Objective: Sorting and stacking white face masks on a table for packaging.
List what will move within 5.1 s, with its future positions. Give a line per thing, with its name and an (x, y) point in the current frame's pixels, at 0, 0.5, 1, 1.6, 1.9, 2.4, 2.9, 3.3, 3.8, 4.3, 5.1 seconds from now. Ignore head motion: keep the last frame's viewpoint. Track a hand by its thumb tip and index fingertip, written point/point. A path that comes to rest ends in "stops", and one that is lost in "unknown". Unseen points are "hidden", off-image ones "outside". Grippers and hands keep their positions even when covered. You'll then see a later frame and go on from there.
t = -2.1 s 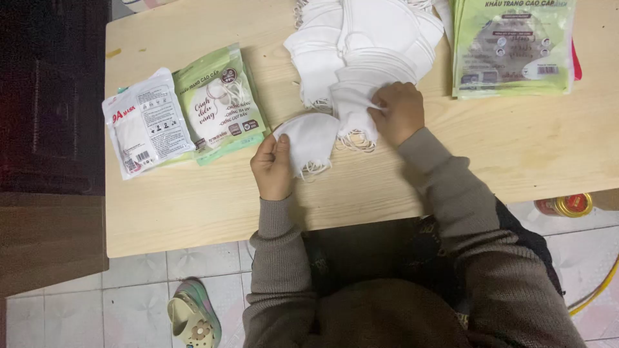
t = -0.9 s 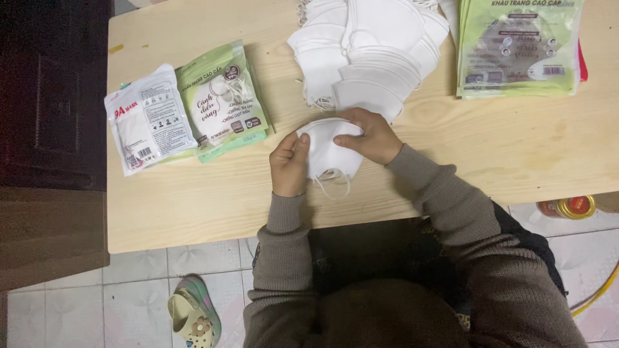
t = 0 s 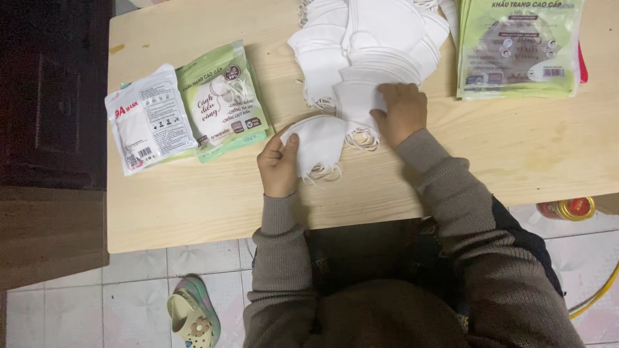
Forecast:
stack of white face masks: (315, 143) (312, 143) (308, 142) (325, 147) (320, 143) (320, 144) (317, 144) (313, 144) (323, 146) (335, 151) (316, 138)
white face mask: (361, 104) (360, 98) (363, 121) (337, 145) hidden hidden hidden hidden hidden hidden hidden
white face mask: hidden hidden hidden (361, 97) (361, 97) (361, 103) (360, 101) (364, 111) (334, 141) (338, 149) hidden
left hand: (293, 134)/(290, 124) (288, 134)/(285, 124) (287, 133)/(286, 123) (305, 133)/(305, 120) (295, 134)/(293, 120) (291, 133)/(290, 122) (290, 134)/(289, 123) (291, 134)/(289, 122) (299, 131)/(302, 121) (311, 134)/(314, 121) (296, 137)/(289, 122)
right hand: (375, 112)/(380, 88) (376, 102)/(381, 96) (367, 108)/(372, 85) (343, 132)/(348, 121) (370, 102)/(373, 92) (380, 107)/(385, 86) (378, 99)/(385, 94) (384, 87)/(394, 78) (344, 127)/(350, 111) (340, 137)/(347, 122) (378, 109)/(384, 89)

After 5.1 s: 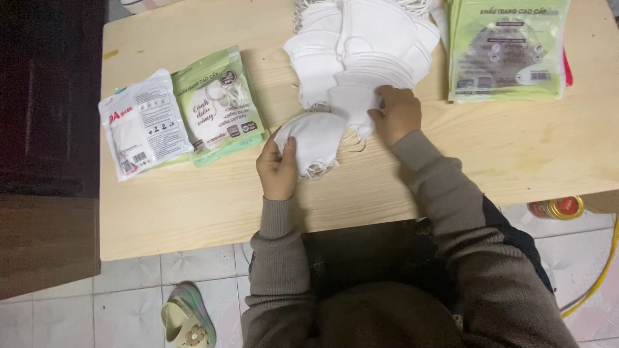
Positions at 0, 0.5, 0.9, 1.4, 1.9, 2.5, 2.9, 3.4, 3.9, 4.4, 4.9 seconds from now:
stack of white face masks: (311, 141) (312, 144) (327, 153) (322, 158) (335, 168) (332, 170) (336, 167) (339, 171) (328, 162) (347, 169) (324, 159)
white face mask: (354, 106) (362, 102) (338, 149) (325, 154) hidden hidden hidden hidden hidden hidden hidden
left hand: (292, 140)/(285, 126) (290, 141)/(284, 128) (302, 140)/(300, 131) (295, 148)/(289, 139) (294, 154)/(314, 144) (285, 165)/(303, 141) (298, 164)/(311, 136) (298, 142)/(334, 138) (308, 159)/(305, 145) (331, 156)/(325, 136) (289, 129)/(308, 124)
right hand: (372, 112)/(377, 92) (382, 96)/(391, 88) (356, 139)/(361, 127) (359, 152)/(343, 131) (354, 174)/(350, 151) (339, 176)/(340, 156) (334, 175)/(336, 158) (343, 172)/(344, 154) (371, 140)/(366, 126) (353, 160)/(350, 138) (323, 162)/(325, 146)

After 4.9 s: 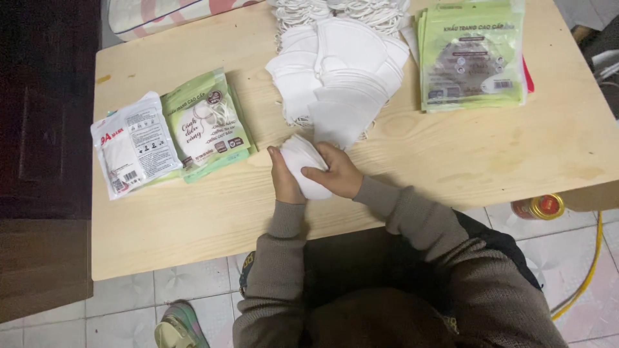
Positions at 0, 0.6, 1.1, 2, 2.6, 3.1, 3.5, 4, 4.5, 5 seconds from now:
stack of white face masks: (306, 166) (299, 171) (306, 172) (307, 171) (311, 173) (311, 173) (313, 174) (316, 175) stops
left hand: (270, 139)/(290, 134) (273, 148)/(290, 151) (277, 149)/(293, 152) (280, 148)/(297, 149) (283, 146)/(301, 146) (285, 146)/(302, 145) (286, 144)/(304, 143) (289, 144)/(307, 142) stops
right hand: (304, 169)/(306, 153) (317, 168)/(312, 157) (316, 162)/(311, 135) (314, 173)/(306, 160) (315, 166)/(307, 153) (318, 160)/(312, 137) (314, 171)/(312, 152) (317, 166)/(314, 151) (321, 158)/(314, 149) (324, 154)/(314, 147)

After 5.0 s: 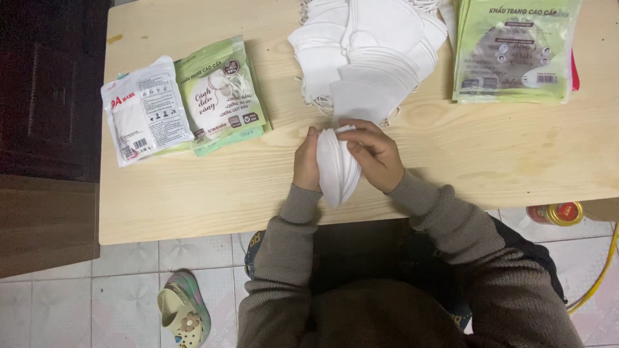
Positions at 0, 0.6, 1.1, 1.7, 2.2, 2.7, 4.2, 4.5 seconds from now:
stack of white face masks: (338, 165) (338, 167) (338, 167) (341, 154) (351, 143) (357, 152) (262, 174) (261, 174)
left hand: (313, 126)/(331, 129) (315, 132)/(330, 135) (313, 132)/(327, 135) (327, 134)/(297, 117) (345, 167)/(335, 145) (345, 174)/(340, 156) (274, 203)/(275, 191) (274, 203)/(274, 191)
right hand: (349, 142)/(339, 134) (344, 146)/(341, 137) (349, 142)/(341, 133) (356, 142)/(355, 121) (378, 153)/(378, 126) (379, 154)/(378, 128) (516, 97)/(498, 81) (516, 96)/(506, 90)

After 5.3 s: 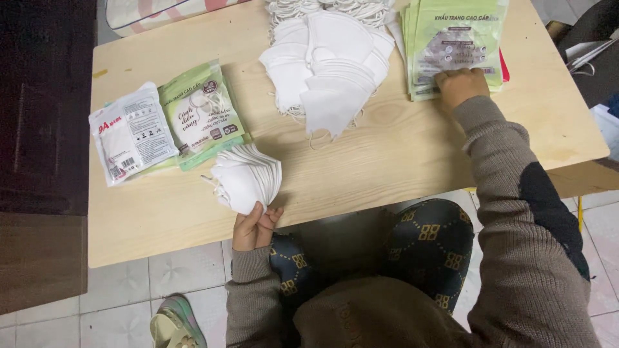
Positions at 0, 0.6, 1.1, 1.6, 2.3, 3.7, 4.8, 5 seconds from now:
stack of white face masks: (247, 179) (248, 177) (222, 188) (332, 168) (346, 152) (316, 184) (280, 186) (278, 184)
green plastic mask pouch: (460, 44) (459, 49) (304, 180) (284, 179) (281, 176) (269, 183) (293, 184) (292, 183)
left hand: (258, 203)/(260, 197) (260, 203)/(261, 197) (240, 215)/(237, 201) (323, 192)/(321, 172) (314, 179)/(307, 166) (299, 178)/(295, 172) (315, 181)/(313, 171) (321, 180)/(314, 174)
right hand: (447, 90)/(442, 79) (446, 68)/(446, 70) (264, 160)/(268, 127) (346, 180)/(334, 168) (358, 164)/(352, 151) (317, 192)/(314, 186) (308, 183)/(302, 179) (316, 176)/(308, 174)

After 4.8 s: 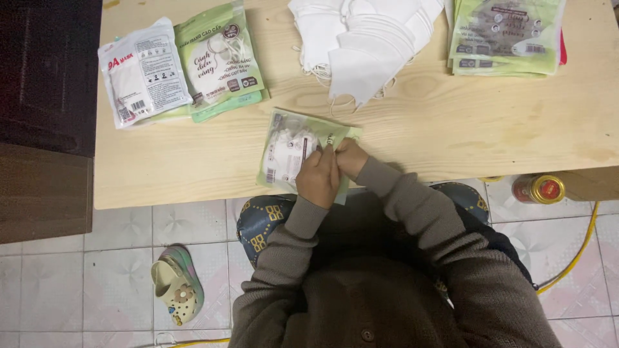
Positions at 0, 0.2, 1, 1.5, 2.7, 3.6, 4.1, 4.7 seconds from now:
stack of white face masks: (293, 155) (292, 153) (293, 152) (293, 152) (223, 61) (214, 59) stops
white face mask: (358, 73) (358, 73) (358, 73) (358, 73) (358, 73) (358, 73) (354, 68) (346, 83)
green plastic mask pouch: (308, 155) (307, 154) (306, 152) (306, 150) (218, 49) stops
left hand: (333, 154)/(332, 144) (340, 155)/(333, 147) (338, 200)/(332, 166) (334, 189)/(331, 166) (204, 161)/(197, 152) (260, 154)/(252, 142) (305, 82)/(309, 75) (319, 92)/(300, 72)
right hand: (324, 155)/(317, 151) (333, 150)/(325, 146) (333, 123)/(330, 118) (334, 167)/(329, 163) (235, 73)/(242, 62) (313, 75)/(319, 60) (367, 75)/(380, 49) (361, 80)/(359, 72)

